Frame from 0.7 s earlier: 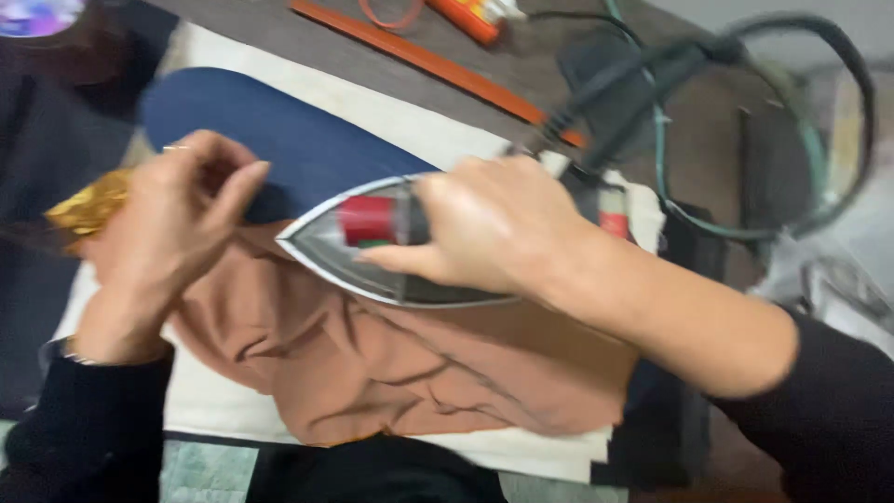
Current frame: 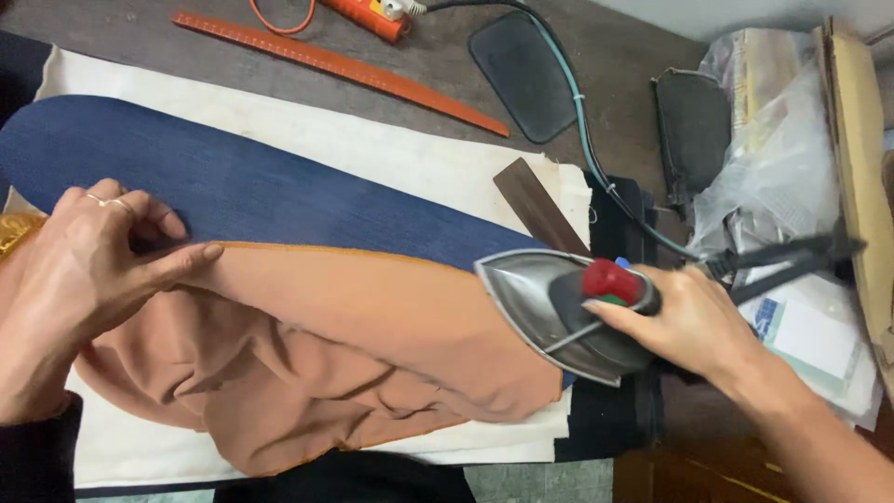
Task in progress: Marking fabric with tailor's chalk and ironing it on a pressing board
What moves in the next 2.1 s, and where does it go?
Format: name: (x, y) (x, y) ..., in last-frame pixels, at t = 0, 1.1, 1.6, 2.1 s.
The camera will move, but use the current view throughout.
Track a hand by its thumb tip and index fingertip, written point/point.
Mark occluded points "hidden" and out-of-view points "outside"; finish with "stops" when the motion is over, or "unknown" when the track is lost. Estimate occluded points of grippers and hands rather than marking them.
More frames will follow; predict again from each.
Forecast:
steam iron with black handle: (587, 314) (540, 84) (539, 73) (539, 73)
left hand: (213, 253)/(176, 241) (217, 280)/(181, 269) (226, 250)/(209, 248) (222, 246)/(210, 253)
right hand: (592, 308)/(612, 304) (533, 31)/(549, 56) (554, 84)/(553, 83) (434, 124)/(437, 95)

